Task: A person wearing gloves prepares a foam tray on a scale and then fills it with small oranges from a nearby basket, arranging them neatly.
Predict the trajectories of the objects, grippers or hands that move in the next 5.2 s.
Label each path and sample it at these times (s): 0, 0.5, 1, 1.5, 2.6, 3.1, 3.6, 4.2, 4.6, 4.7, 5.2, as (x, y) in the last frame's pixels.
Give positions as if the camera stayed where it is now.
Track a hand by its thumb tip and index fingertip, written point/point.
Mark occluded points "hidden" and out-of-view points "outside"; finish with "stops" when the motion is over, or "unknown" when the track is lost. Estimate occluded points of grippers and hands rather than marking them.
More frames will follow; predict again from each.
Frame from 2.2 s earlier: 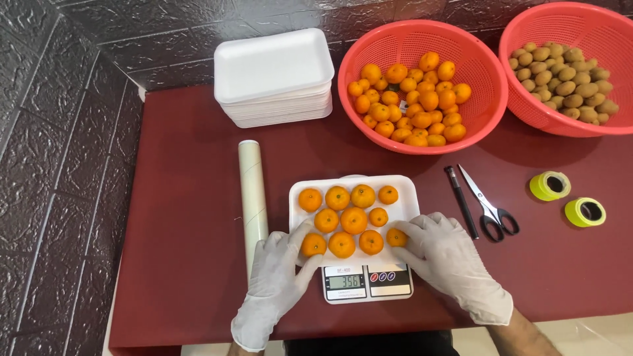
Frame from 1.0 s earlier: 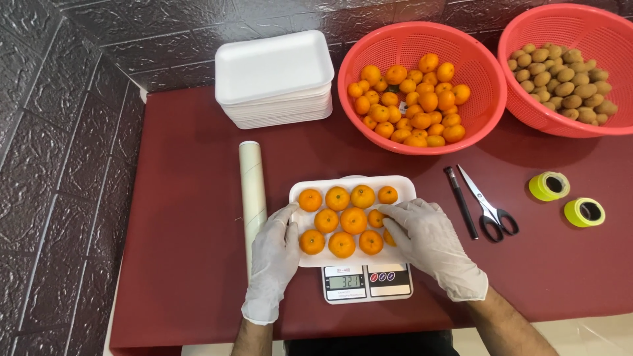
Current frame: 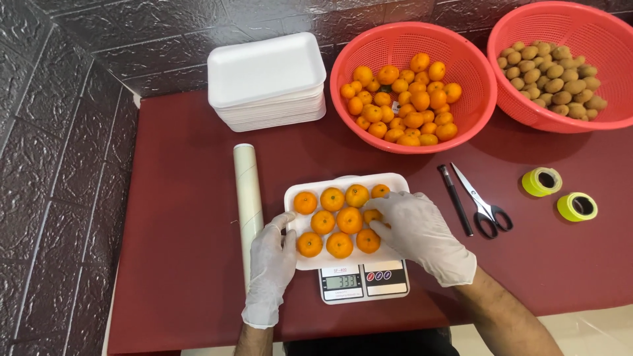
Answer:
small orange: (372, 217) (387, 214) hidden hidden hidden (388, 214) stops
large orange: (349, 221) (349, 221) (348, 221) (353, 221) (356, 220) (363, 218) (361, 218) (361, 218) (363, 217) (362, 217) (367, 219)
left hand: (289, 233)/(292, 213) (288, 232)/(292, 215) (322, 230)/(317, 211) (338, 247)/(332, 230) (347, 234)/(349, 209) (355, 233)/(359, 206) (328, 219)/(332, 202) (361, 252)/(352, 226) (376, 249)/(359, 238) (370, 251)/(359, 239) (365, 257)/(357, 228)
right hand: (375, 218)/(368, 211) (389, 215)/(385, 203) (350, 227)/(341, 207) (369, 208)/(360, 189) (369, 210)/(365, 196) (365, 204)/(358, 189) (358, 206)/(349, 185) (360, 195)/(344, 184) (385, 224)/(350, 218) (389, 227)/(343, 217) (374, 225)/(348, 215)

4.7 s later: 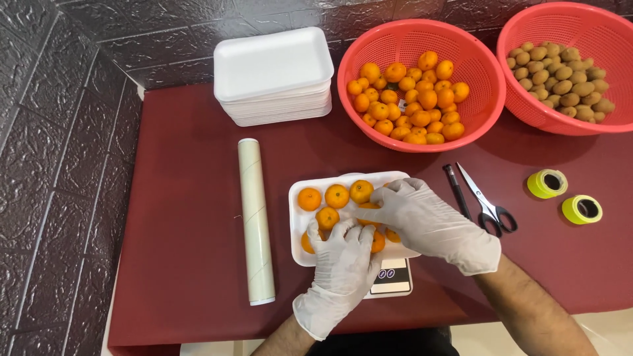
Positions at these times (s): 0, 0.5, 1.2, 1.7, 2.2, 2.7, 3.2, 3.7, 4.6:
left hand: (376, 248)/(366, 236) (371, 254)/(363, 225) (340, 252)/(342, 230) (356, 257)/(351, 234) (380, 239)/(369, 212) (344, 210)/(345, 190) (353, 206)/(363, 184) (357, 204)/(363, 181) (286, 223)/(289, 199)
right hand: (395, 225)/(350, 213) (381, 222)/(355, 212) (365, 198)/(356, 191) (405, 239)/(402, 216) (397, 243)/(401, 224) (388, 197)/(388, 185) (390, 193)/(388, 181) (406, 219)/(401, 202) (414, 221)/(408, 203)

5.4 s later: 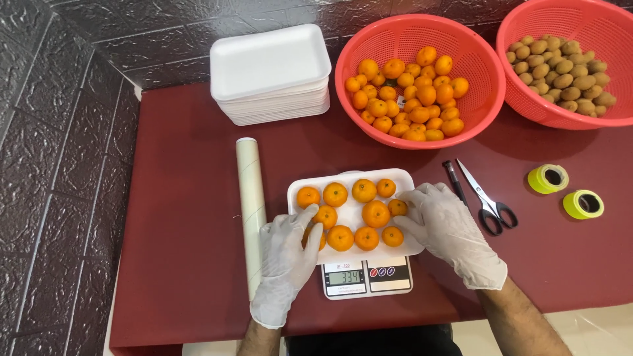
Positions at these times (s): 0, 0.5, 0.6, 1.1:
left hand: (317, 228)/(315, 208) (319, 246)/(313, 216) (318, 251)/(312, 219) (319, 251)/(312, 226)
right hand: (399, 221)/(401, 204) (416, 213)/(415, 197) (424, 217)/(421, 191) (400, 219)/(397, 201)

